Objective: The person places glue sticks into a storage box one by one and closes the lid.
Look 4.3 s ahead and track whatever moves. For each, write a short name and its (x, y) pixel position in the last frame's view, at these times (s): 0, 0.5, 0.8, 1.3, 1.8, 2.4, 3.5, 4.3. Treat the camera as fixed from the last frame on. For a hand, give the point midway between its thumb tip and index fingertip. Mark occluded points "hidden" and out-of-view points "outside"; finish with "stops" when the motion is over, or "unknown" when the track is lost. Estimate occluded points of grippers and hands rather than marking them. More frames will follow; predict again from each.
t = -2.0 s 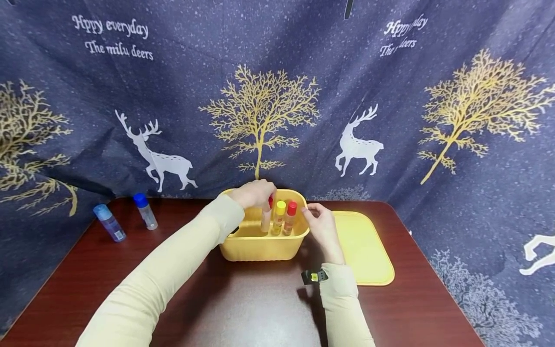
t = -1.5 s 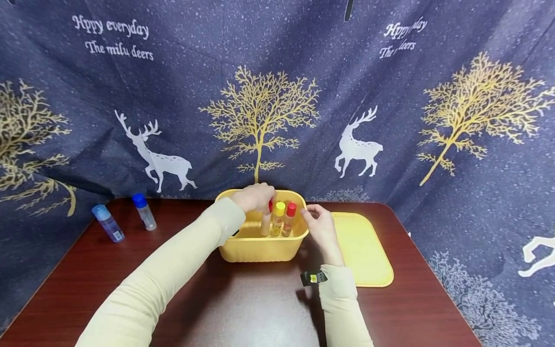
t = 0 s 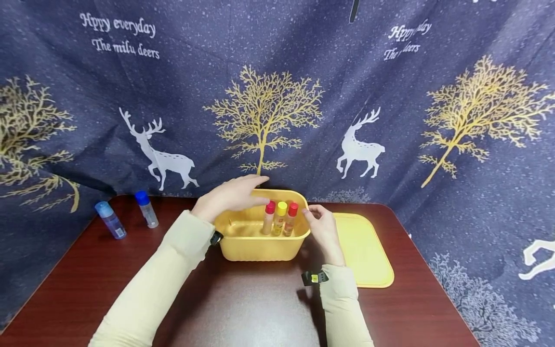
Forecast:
left hand: (267, 189) (239, 194) (214, 194) (188, 189) (172, 187) (165, 191) (140, 192) (141, 195)

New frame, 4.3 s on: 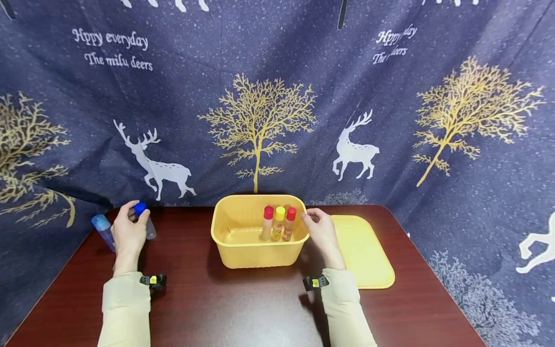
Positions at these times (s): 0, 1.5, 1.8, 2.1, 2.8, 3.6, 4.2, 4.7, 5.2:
clear glue stick with dark blue cap: (146, 221) (184, 207) (189, 207) (193, 207) (213, 202) (238, 214) (246, 219) (248, 222) (251, 222)
left hand: (138, 205) (178, 190) (184, 191) (191, 191) (214, 186) (243, 200) (250, 210) (251, 213) unknown

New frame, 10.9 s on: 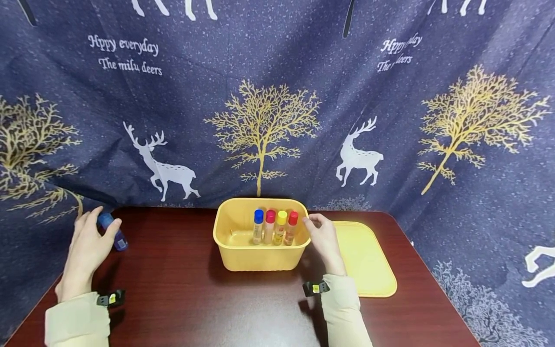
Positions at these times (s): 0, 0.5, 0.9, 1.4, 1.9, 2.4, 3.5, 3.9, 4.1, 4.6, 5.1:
blue glue stick with light blue cap: (113, 232) (112, 232) (112, 233) (115, 234) (127, 235) (141, 228) (177, 207) (205, 198) (216, 200) (236, 206) (237, 214)
left hand: (103, 214) (101, 215) (101, 217) (108, 220) (117, 219) (133, 211) (176, 191) (207, 182) (221, 182) (243, 193) (244, 203)

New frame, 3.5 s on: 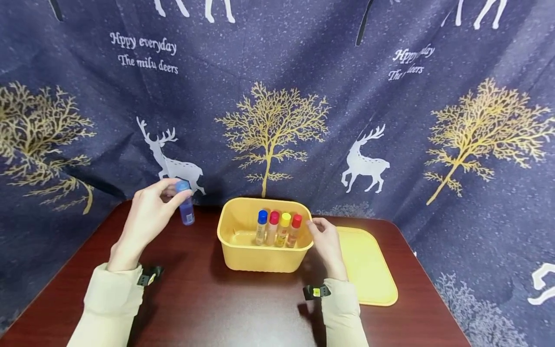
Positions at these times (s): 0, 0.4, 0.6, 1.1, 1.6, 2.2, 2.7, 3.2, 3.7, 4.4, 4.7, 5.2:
blue glue stick with light blue cap: (186, 202) (214, 196) (225, 198) (242, 205) (243, 213) (244, 220) (247, 224) stops
left hand: (185, 187) (216, 180) (229, 181) (249, 193) (250, 202) (247, 213) (246, 219) (249, 217) (248, 218) (254, 210) (252, 206) (236, 202)

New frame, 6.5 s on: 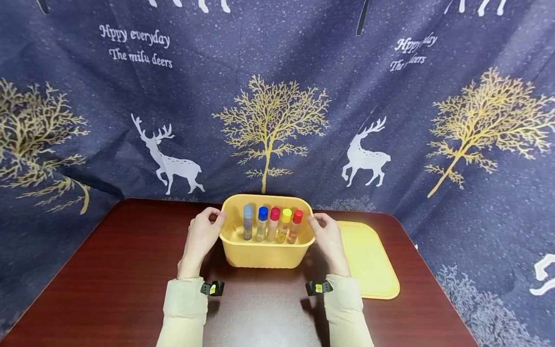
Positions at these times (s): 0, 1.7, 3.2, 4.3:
right hand: (308, 217) (359, 244) (384, 281) (383, 280)

